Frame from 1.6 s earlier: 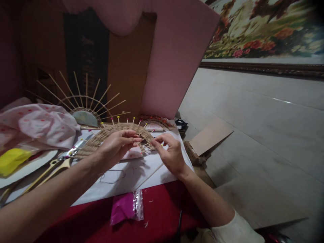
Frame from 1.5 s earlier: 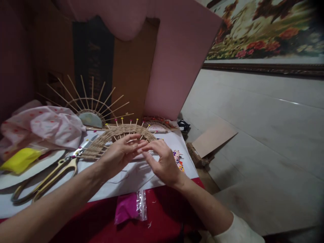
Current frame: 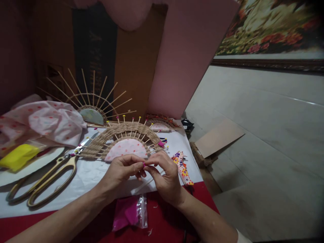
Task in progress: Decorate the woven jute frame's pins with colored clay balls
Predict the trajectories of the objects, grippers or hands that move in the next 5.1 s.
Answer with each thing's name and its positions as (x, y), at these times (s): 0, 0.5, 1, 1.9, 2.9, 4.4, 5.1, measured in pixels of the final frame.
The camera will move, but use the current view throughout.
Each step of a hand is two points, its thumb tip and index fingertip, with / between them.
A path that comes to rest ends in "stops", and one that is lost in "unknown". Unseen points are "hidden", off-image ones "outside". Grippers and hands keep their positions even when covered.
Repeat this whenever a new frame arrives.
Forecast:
left hand: (146, 163)/(146, 165) (144, 158)/(142, 162) (143, 157)/(145, 164) (147, 166)/(147, 169) (136, 168)/(138, 172) (147, 167)/(143, 167) (147, 165)/(141, 171)
right hand: (146, 166)/(146, 166) (148, 166)/(145, 164) (152, 160)/(152, 165) (147, 162)/(147, 167) (144, 171)/(141, 173) (144, 169)/(143, 168) (145, 168)/(145, 165)

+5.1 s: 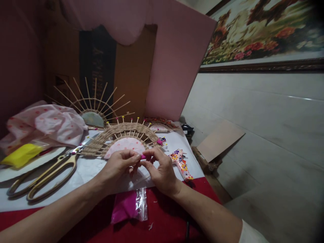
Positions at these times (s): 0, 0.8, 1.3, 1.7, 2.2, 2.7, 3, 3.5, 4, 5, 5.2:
left hand: (144, 155)/(139, 163) (141, 151)/(141, 157) (144, 156)/(145, 156) (145, 157)/(144, 156) (145, 159)/(141, 156) (142, 154)/(140, 156) (144, 156)/(143, 156) (145, 158)/(144, 155) (144, 159)/(145, 152) (144, 159)/(145, 154) (143, 156)/(141, 159)
right hand: (143, 160)/(143, 157) (144, 159)/(140, 154) (149, 155)/(145, 155) (147, 156)/(143, 155) (148, 156)/(144, 155) (147, 156)/(143, 156) (146, 157)/(145, 159) (148, 155)/(148, 160) (146, 156)/(148, 160) stops

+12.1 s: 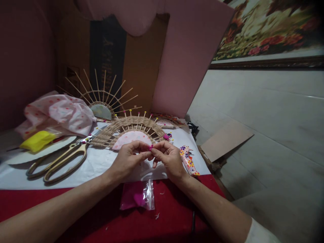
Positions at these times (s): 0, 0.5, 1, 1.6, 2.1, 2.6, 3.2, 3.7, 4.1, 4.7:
left hand: (153, 152)/(151, 151) (153, 152)/(152, 154) (152, 150)/(149, 150) (153, 151)/(153, 150) (153, 151)/(150, 152) (153, 150)/(151, 152) (151, 146)/(149, 149) (151, 146)/(148, 147) (151, 149)/(149, 149) (149, 144)/(150, 148)
right hand: (152, 149)/(154, 150) (153, 147)/(154, 150) (153, 147)/(154, 149) (153, 147)/(154, 150) (152, 151)/(151, 150) (153, 150)/(153, 149) (149, 155)/(147, 157) (151, 150)/(149, 151) stops

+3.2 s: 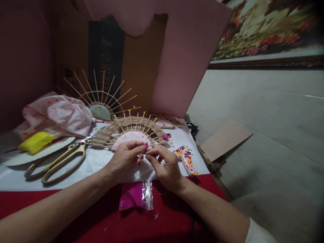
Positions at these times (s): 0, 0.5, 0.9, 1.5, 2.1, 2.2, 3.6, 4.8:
left hand: (149, 147)/(148, 149) (150, 146)/(147, 147) (150, 149)/(148, 149) (148, 144)/(148, 149) (149, 148)/(148, 152) stops
right hand: (147, 156)/(145, 157) (150, 150)/(148, 152) (148, 150)/(148, 152) (149, 148)/(148, 151) (149, 148)/(149, 152) (149, 148)/(149, 152) (152, 149)/(150, 151) (152, 148)/(150, 150)

